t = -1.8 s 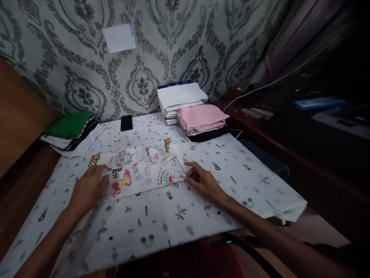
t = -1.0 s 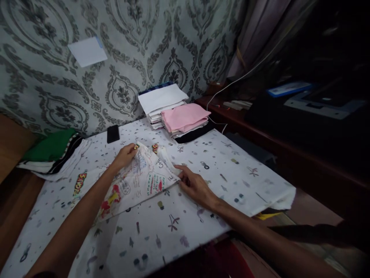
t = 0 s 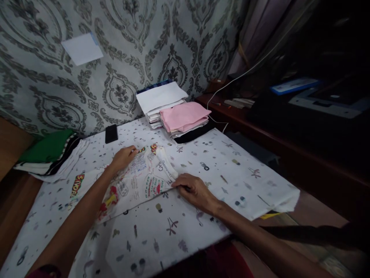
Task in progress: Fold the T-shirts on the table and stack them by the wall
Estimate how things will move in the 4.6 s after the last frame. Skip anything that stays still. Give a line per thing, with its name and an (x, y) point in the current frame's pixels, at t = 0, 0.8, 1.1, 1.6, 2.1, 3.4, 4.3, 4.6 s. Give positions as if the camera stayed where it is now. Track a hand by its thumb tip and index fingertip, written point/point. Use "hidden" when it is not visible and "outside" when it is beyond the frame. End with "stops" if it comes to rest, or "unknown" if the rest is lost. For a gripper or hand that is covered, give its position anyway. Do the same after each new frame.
white graphic-print T-shirt: (127, 185) (127, 185) (126, 186) (118, 182) (114, 185) (122, 188) (118, 190) (119, 188)
left hand: (138, 151)/(136, 154) (133, 161)/(131, 160) (130, 160)/(124, 166) (147, 165)/(147, 156) (152, 168)/(150, 155) (103, 196)/(106, 186) (69, 208)/(67, 206) (63, 212)/(64, 209)
right hand: (180, 187)/(170, 188) (179, 187)/(171, 185) (179, 187)/(171, 185) (178, 187)/(171, 186) (180, 187)/(172, 186) (135, 177)/(131, 171) (127, 184)/(125, 171) (130, 182)/(127, 171)

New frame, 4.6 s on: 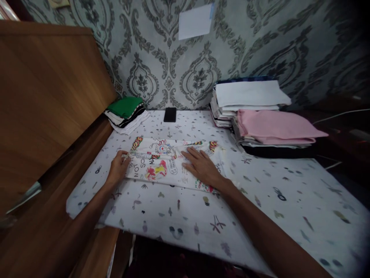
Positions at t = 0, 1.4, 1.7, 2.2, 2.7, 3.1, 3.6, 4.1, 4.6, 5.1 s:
left hand: (130, 157)/(129, 156) (141, 161)/(139, 150) (141, 161)/(141, 153) (140, 161)/(143, 155) (140, 161)/(143, 157) (138, 160)/(140, 156) (132, 155)/(131, 147) (133, 150)/(135, 147) (143, 159)/(146, 150) (128, 152)/(130, 148)
right hand: (183, 164)/(181, 153) (199, 162)/(197, 154) (221, 147)/(218, 150) (218, 148)/(217, 148) (216, 150)/(215, 152) (217, 149)/(215, 152) (217, 150)/(215, 152) (217, 149)/(216, 151) (179, 153)/(176, 154) (153, 160)/(152, 154)

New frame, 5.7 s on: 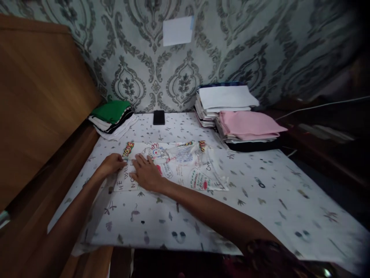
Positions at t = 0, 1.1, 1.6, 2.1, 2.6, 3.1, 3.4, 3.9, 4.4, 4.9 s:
white graphic-print T-shirt: (166, 166) (190, 162) (187, 161) (184, 163) (184, 167) (191, 168) (190, 168) (187, 169) (187, 166) (186, 166)
left hand: (127, 163)/(122, 163) (175, 154)/(174, 151) (165, 139)/(166, 140) (164, 142)/(165, 140) (166, 166)/(162, 164) (190, 183)/(189, 181) (182, 168)/(182, 168) (177, 165)/(177, 156) (155, 190)/(158, 188) (143, 203)/(150, 191)
right hand: (129, 173)/(132, 160) (179, 144)/(171, 147) (171, 151)/(172, 144) unknown

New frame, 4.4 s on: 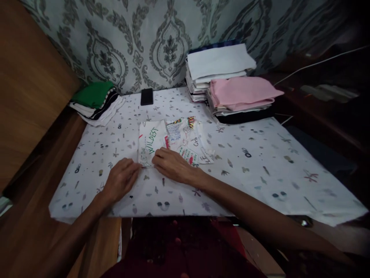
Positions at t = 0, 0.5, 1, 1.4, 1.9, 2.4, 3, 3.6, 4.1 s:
left hand: (138, 168)/(142, 167) (130, 181)/(138, 171) (133, 180)/(144, 166) (127, 182)/(139, 167) (137, 130)/(141, 129) (145, 122)/(143, 125) (147, 122)/(146, 125) (140, 131)/(136, 131) (156, 133)/(152, 131)
right hand: (155, 164)/(156, 166) (155, 161)/(156, 165) (156, 161)/(154, 163) (154, 164)/(154, 165) (151, 134)/(152, 126) (151, 135)/(156, 124) (151, 135)/(156, 125) (151, 133)/(157, 124) (175, 114)/(166, 112)

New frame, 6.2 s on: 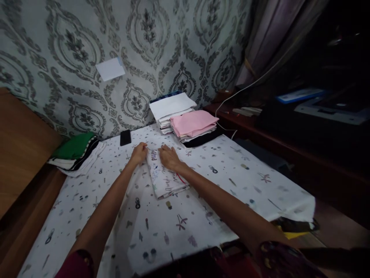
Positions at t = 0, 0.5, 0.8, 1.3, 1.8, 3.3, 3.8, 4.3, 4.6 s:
white graphic-print T-shirt: (166, 171) (166, 172) (165, 172) (166, 174) (164, 173) (159, 171) (169, 108) (167, 96) (167, 99)
left hand: (147, 148)/(149, 146) (154, 147)/(154, 150) (153, 150)/(153, 150) (148, 160)/(150, 159) (155, 202)/(160, 196) (143, 174)/(143, 174) (152, 116)/(148, 110) (154, 101)/(151, 96) (154, 106)/(152, 101)
right hand: (161, 155)/(154, 151) (158, 156)/(155, 150) (158, 156)/(156, 150) (157, 157)/(155, 152) (157, 157)/(156, 152) (168, 155)/(168, 154) (183, 101)/(183, 101) (179, 89)/(179, 90) (182, 93)/(179, 93)

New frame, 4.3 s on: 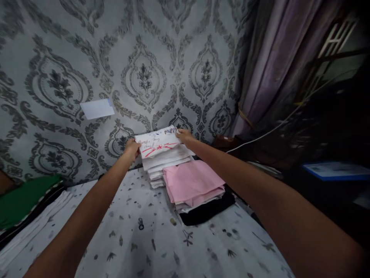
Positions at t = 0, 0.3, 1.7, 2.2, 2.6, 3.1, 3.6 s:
white graphic-print T-shirt: (158, 142) (159, 144) (151, 148) (151, 152) stops
green polo shirt: hidden hidden (9, 198) outside outside outside hidden
left hand: (142, 146)/(140, 139) (143, 149)/(141, 143) (23, 211)/(14, 201) outside outside/(16, 235) outside outside
right hand: (173, 134)/(173, 135) (176, 139)/(173, 137) (154, 148)/(155, 142) (77, 241)/(83, 217) outside unknown

